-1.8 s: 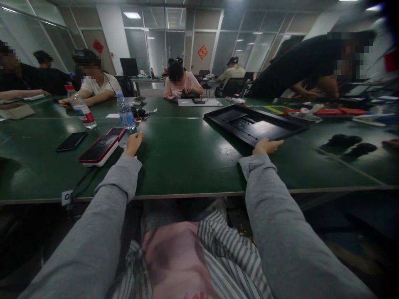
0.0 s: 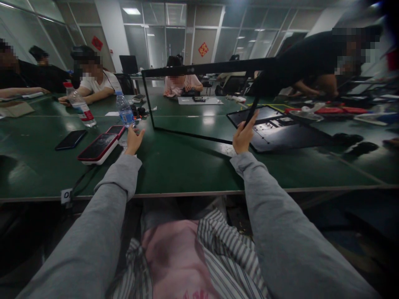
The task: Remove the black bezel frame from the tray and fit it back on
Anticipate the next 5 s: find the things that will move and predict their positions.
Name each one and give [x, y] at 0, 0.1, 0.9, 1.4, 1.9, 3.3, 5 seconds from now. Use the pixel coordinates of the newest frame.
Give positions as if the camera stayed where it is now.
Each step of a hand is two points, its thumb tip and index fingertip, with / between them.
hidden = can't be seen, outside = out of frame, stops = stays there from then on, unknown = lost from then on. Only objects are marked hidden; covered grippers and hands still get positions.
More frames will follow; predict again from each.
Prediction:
black rectangular bezel frame: hidden [192, 106] [185, 129] [185, 130] stops
left hand: [144, 130]/[134, 124] [144, 128]/[135, 124] [144, 135]/[141, 138] [144, 136]/[142, 138] [145, 138]/[143, 139] [146, 139]/[144, 139] [165, 147]/[160, 142]

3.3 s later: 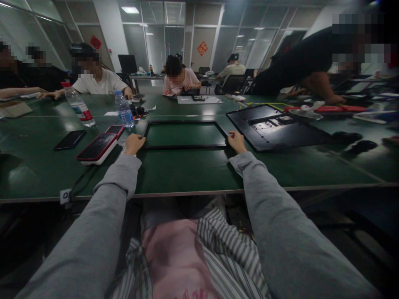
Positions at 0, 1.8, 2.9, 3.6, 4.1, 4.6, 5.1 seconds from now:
black rectangular bezel frame: [185, 135] [186, 132] [187, 112] [184, 94] [184, 96] [190, 109] [189, 121]
black plastic tray panel: [274, 126] [274, 126] [274, 126] [267, 123] [198, 124] [189, 125] [189, 125]
left hand: [145, 138]/[143, 139] [164, 147]/[160, 142] [158, 134]/[153, 134] [152, 128]/[148, 129] [153, 128]/[148, 128] [158, 132]/[153, 129] [160, 139]/[156, 136]
right hand: [229, 137]/[228, 133] [226, 137]/[228, 132] [273, 131]/[282, 124] [259, 140]/[274, 134] [227, 136]/[229, 128] [240, 117]/[234, 122] [231, 129]/[231, 130]

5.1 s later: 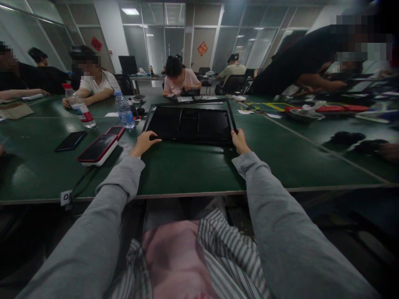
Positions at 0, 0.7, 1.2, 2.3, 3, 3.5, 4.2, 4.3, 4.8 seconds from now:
black rectangular bezel frame: [190, 121] [190, 122] [190, 124] [184, 129] stops
left hand: [160, 140]/[157, 137] [162, 141]/[157, 138] [160, 138]/[156, 136] [144, 135]/[141, 134] [143, 133]/[140, 133] [150, 134]/[149, 123] [157, 138]/[161, 132] [157, 138]/[162, 134] [157, 138]/[162, 136]

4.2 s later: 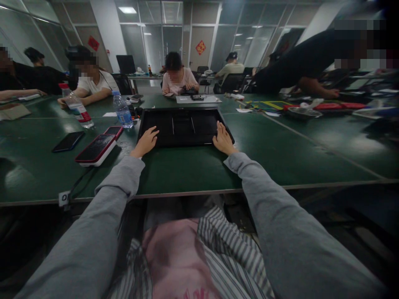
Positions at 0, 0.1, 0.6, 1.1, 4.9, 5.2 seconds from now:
black rectangular bezel frame: [183, 128] [183, 128] [183, 128] [183, 128] [221, 94] [193, 103]
left hand: [156, 137]/[160, 131] [156, 138]/[160, 133] [156, 138]/[161, 135] [143, 133]/[142, 126] [140, 131]/[138, 130] [141, 126]/[135, 124]
right hand: [215, 137]/[217, 120] [215, 137]/[218, 121] [211, 135]/[208, 133] [225, 130]/[222, 127] [245, 120]/[254, 106] [238, 118]/[245, 104]

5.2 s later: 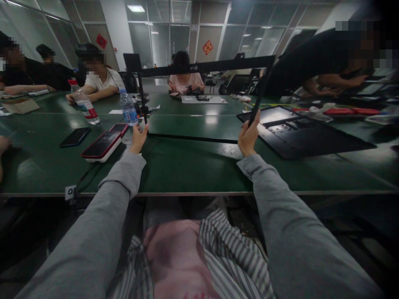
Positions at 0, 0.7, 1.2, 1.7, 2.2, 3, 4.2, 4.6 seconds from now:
black rectangular bezel frame: [199, 103] [188, 127] [189, 134] stops
left hand: [147, 124]/[140, 122] [148, 133]/[148, 133] [148, 137]/[147, 136] [148, 138]/[147, 137] [149, 137]/[149, 137] [148, 135]/[146, 137] [145, 133]/[146, 137] [147, 132]/[147, 130]
right hand: [245, 120]/[254, 106] [232, 137]/[233, 133] [230, 138]/[232, 138] [232, 140]/[232, 137] [232, 140]/[234, 133] stops

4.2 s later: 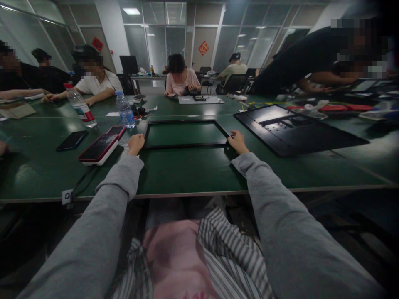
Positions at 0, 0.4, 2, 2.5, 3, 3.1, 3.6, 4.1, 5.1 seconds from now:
black rectangular bezel frame: [186, 134] [186, 132] [188, 126] [189, 111] [191, 114] [191, 115] [192, 122] [193, 124] [186, 129]
black plastic tray panel: [289, 129] [289, 129] hidden [255, 122] [193, 126] [191, 127] [191, 127] [191, 127] [186, 128]
left hand: [142, 135]/[144, 138] [145, 134]/[144, 132] [158, 140]/[154, 139] [155, 134]/[151, 134] [157, 132]/[151, 130] [158, 132]/[152, 130] [165, 137]/[158, 134] [165, 140]/[161, 137] [145, 135]/[145, 134]

